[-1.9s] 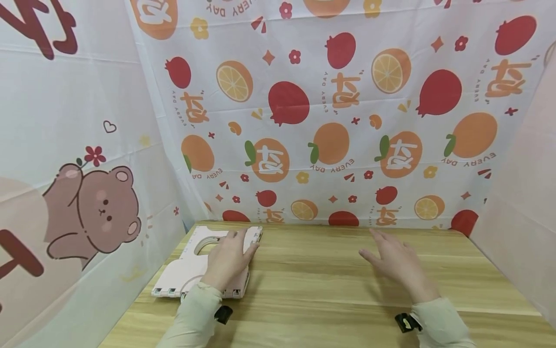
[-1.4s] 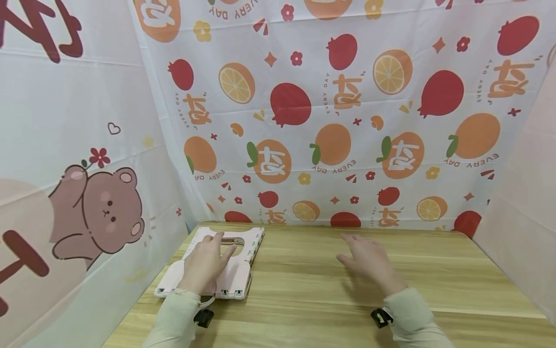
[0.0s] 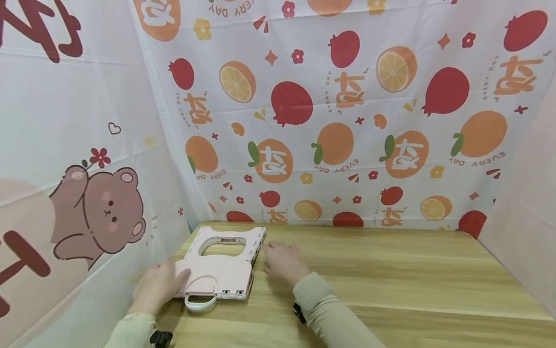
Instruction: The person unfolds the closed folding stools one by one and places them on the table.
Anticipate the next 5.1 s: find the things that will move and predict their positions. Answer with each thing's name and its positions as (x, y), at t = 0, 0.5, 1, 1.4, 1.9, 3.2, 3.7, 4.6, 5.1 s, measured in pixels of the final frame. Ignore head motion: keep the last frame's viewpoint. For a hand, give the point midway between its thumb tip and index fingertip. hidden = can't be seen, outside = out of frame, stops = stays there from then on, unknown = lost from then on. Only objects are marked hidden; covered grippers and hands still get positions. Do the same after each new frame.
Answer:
pink and white folding stool: (217, 265) (218, 265) (221, 269) (227, 271) (239, 272) (295, 282) (316, 288) (336, 292) (335, 292)
left hand: (164, 267) (165, 270) (167, 271) (174, 270) (184, 268) (242, 261) (267, 262) (295, 259) (281, 260)
right hand: (247, 257) (233, 269) (235, 272) (238, 273) (250, 277) (297, 303) (322, 317) (338, 329) (342, 332)

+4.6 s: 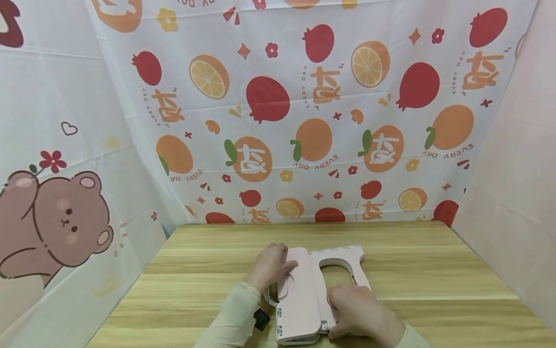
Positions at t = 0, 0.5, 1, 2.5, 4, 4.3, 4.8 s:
pink and white folding stool: (318, 292) (317, 292) (318, 292) (301, 282) (285, 263) (286, 261) (291, 259)
left hand: (277, 259) (262, 261) (246, 285) (240, 277) (233, 230) (238, 222) (252, 224)
right hand: (322, 329) (326, 332) (326, 331) (320, 321) (298, 309) (294, 308) (289, 305)

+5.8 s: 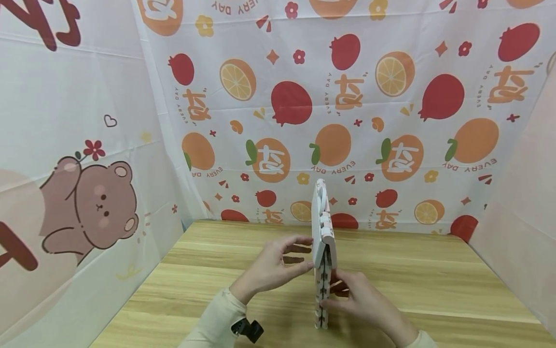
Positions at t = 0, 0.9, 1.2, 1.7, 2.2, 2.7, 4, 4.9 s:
left hand: (300, 254) (312, 283) (312, 284) (309, 282) (302, 282) (297, 282) (289, 283) (284, 284)
right hand: (306, 294) (304, 296) (305, 297) (313, 296) (319, 295) (327, 296) (336, 296) (338, 296)

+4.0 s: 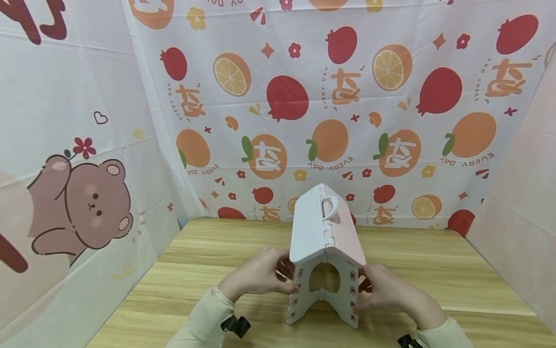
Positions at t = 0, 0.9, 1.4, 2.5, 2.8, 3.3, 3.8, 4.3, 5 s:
pink and white folding stool: (326, 254) (325, 257) (326, 259) (325, 258) (325, 258) (325, 259) (325, 259) (324, 263) (327, 266)
left hand: (286, 281) (281, 282) (282, 285) (296, 217) (299, 224) (299, 225) (300, 226) (301, 231) (302, 234)
right hand: (334, 293) (337, 294) (335, 297) (327, 224) stops

